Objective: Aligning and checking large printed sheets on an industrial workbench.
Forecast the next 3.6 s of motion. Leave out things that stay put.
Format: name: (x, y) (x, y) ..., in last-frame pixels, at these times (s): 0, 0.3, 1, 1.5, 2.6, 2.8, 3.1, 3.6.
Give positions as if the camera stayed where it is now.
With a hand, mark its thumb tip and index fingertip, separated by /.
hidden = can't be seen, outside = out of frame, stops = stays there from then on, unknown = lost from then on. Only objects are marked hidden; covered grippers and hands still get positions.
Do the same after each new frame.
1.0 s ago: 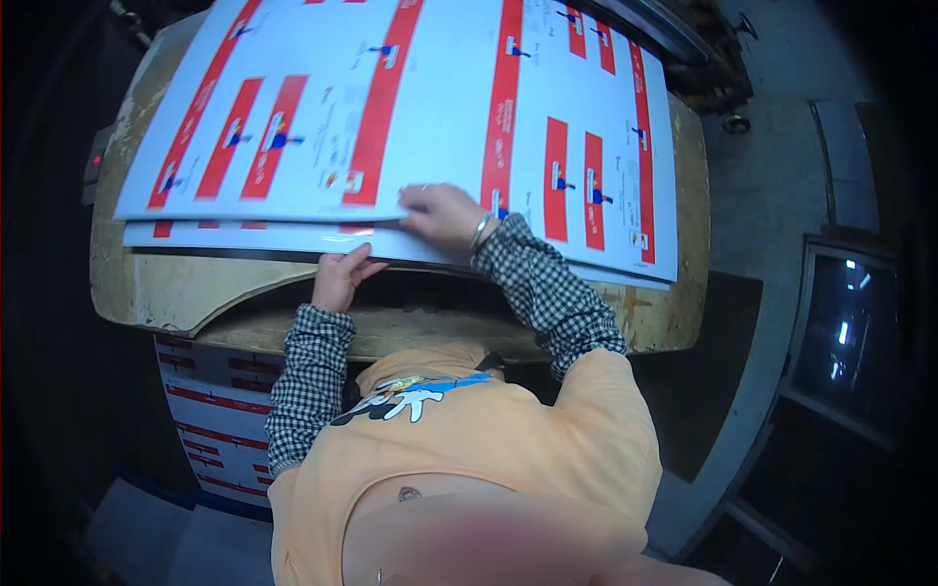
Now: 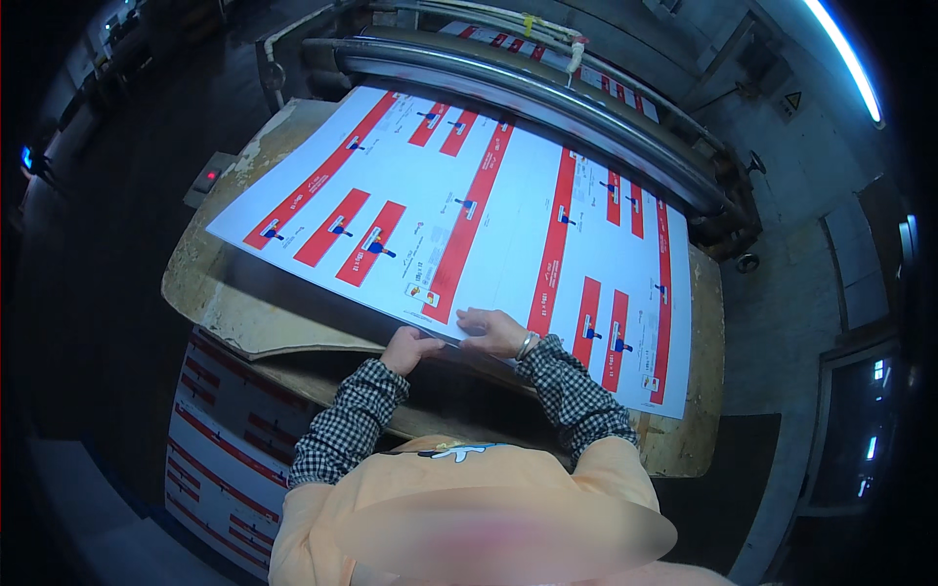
large red-and-white printed sheet: (491, 227) (493, 227) (497, 230) (505, 221) (503, 225) (505, 222) (502, 225) (503, 199)
left hand: (439, 343)/(443, 330) (438, 333)/(444, 323) (447, 343)/(451, 330) (422, 333)/(437, 330) (426, 344)/(434, 330) stops
right hand: (462, 348)/(460, 316) (455, 346)/(457, 306) (467, 349)/(464, 313) (461, 339)/(459, 328) (453, 336)/(449, 312) (456, 361)/(451, 316) (454, 354)/(453, 319) (461, 313)/(472, 299)

